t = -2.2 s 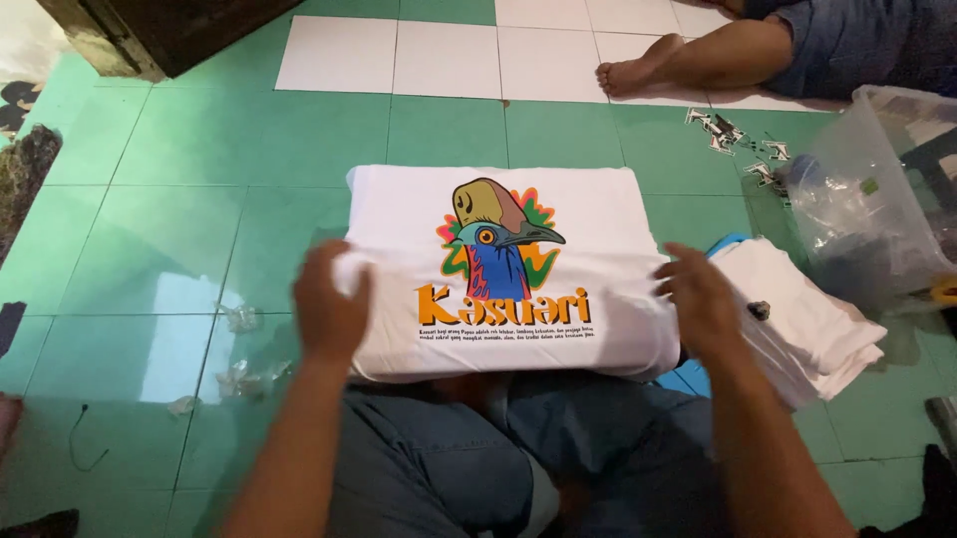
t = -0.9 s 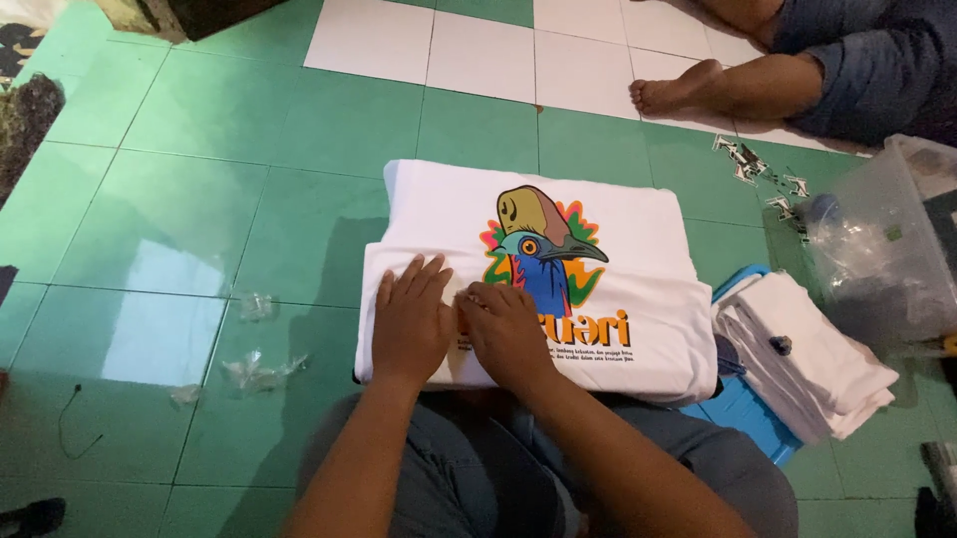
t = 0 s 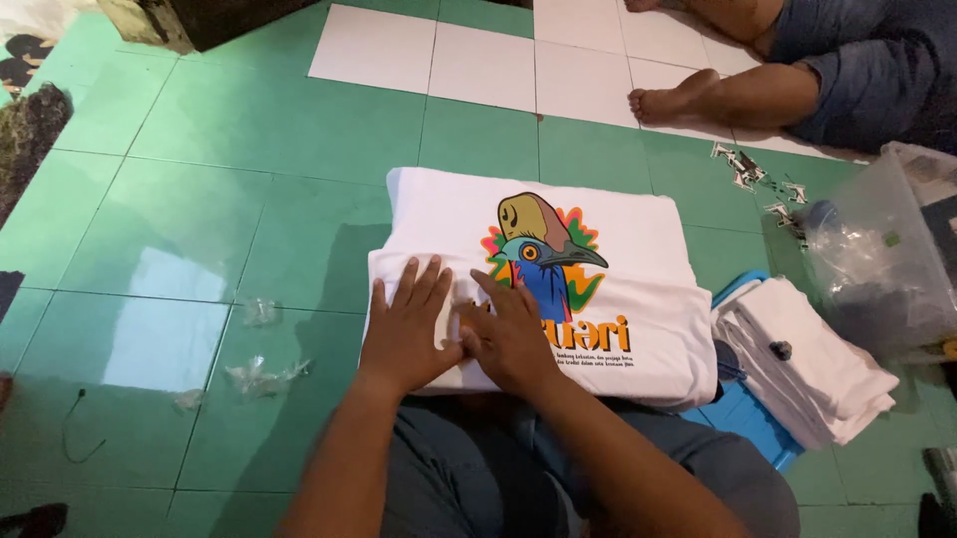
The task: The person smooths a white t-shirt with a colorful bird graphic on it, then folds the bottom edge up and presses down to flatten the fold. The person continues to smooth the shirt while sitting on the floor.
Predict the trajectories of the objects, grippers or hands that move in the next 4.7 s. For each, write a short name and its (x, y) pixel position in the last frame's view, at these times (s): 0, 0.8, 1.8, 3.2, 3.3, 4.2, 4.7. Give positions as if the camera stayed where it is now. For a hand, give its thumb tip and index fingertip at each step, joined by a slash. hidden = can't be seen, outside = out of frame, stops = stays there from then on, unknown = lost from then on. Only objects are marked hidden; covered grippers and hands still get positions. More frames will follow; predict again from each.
left hand: (454, 342)/(448, 273) (473, 354)/(448, 273) (477, 347)/(448, 274) (443, 317)/(448, 273) stops
right hand: (464, 327)/(458, 305) (472, 339)/(483, 300) (462, 348)/(480, 301) (461, 373)/(466, 320) (457, 383)/(460, 335) (456, 385)/(461, 339) (460, 382)/(468, 328)

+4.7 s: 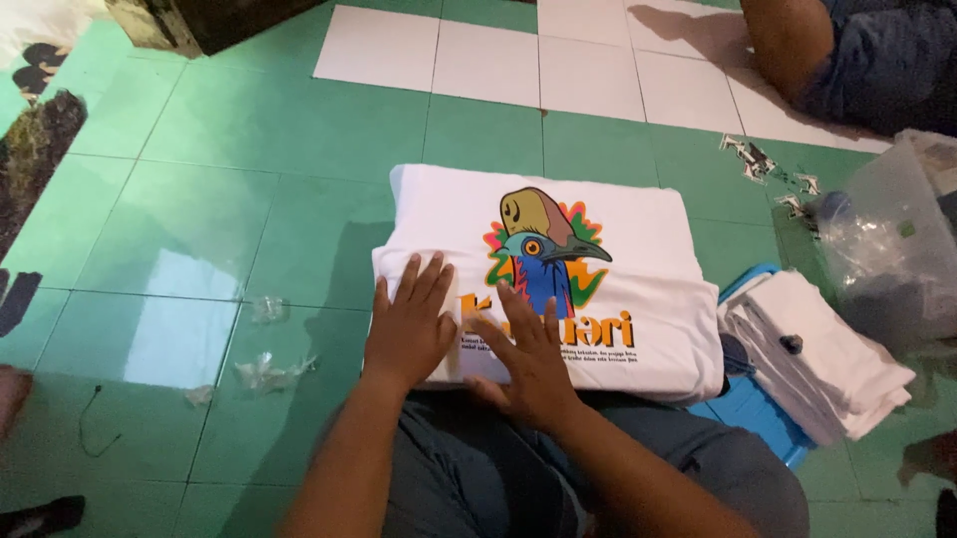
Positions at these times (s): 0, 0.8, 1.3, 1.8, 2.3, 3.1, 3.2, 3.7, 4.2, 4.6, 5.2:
small piece of clear tape: hidden hidden hidden hidden hidden (499, 315) (504, 313) (494, 315) (503, 311) (510, 309) (520, 324)
left hand: (447, 314)/(450, 270) (447, 314)/(452, 269) (448, 313)/(451, 269) (447, 314)/(453, 270) (448, 314)/(452, 270) (445, 316)/(450, 272) (446, 316)/(451, 271) (447, 315)/(451, 272) (446, 316)/(450, 271) (449, 315)/(451, 271) (508, 338)/(501, 285)
right hand: (464, 376)/(472, 323) (457, 375)/(463, 332) (461, 371)/(470, 332) (461, 382)/(471, 329) (464, 375)/(478, 321) (512, 316)/(508, 304) (506, 327)/(507, 311) (492, 307)/(485, 302) (474, 342)/(476, 345) (510, 305)/(509, 306) (531, 307)/(531, 304)

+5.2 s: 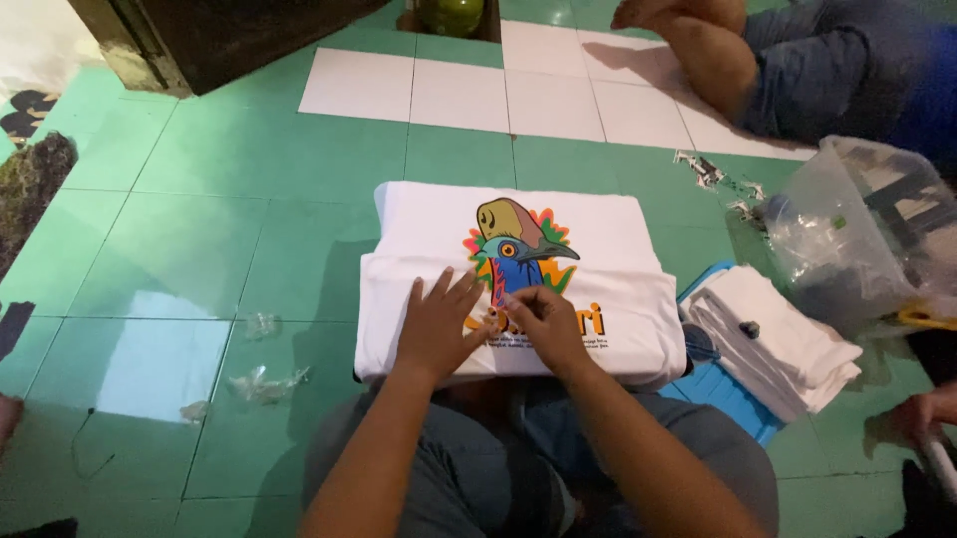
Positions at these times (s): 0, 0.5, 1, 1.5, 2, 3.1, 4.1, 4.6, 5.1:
right hand: (510, 300)/(509, 299) (492, 319)/(487, 323) (493, 310)/(490, 315) (501, 330)/(484, 315) (535, 291)/(529, 292) (483, 337)/(487, 309) (485, 350)/(488, 317) (513, 294)/(508, 269) (531, 277)/(514, 269)

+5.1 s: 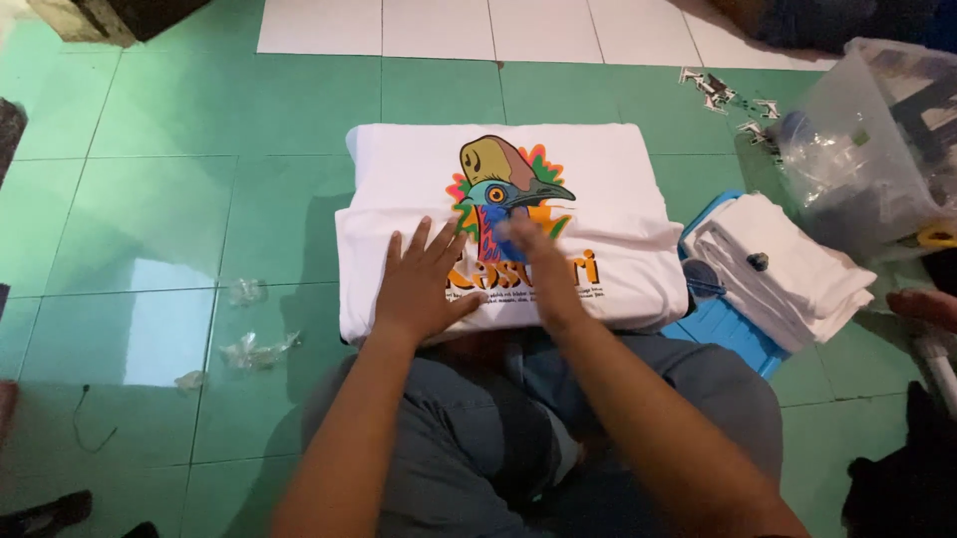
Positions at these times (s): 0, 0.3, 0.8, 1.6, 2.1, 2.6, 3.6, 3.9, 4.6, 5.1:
right hand: (520, 222)/(503, 214) (473, 306)/(475, 270) (483, 274)/(478, 236) (470, 291)/(477, 266) (499, 284)/(505, 223) (469, 317)/(477, 260) (475, 316)/(480, 291) (475, 314)/(481, 288) (476, 299)/(486, 278) (486, 292)/(491, 273)

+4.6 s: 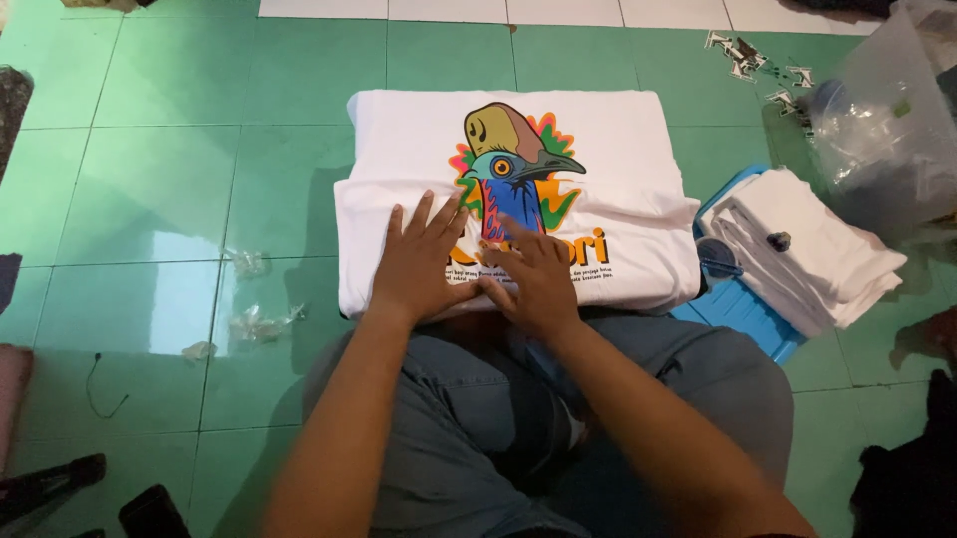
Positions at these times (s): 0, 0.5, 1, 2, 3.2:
right hand: (476, 276)/(487, 255) (486, 269)/(492, 249) (483, 269)/(495, 234) (492, 303)/(494, 258) (463, 298)/(467, 248)

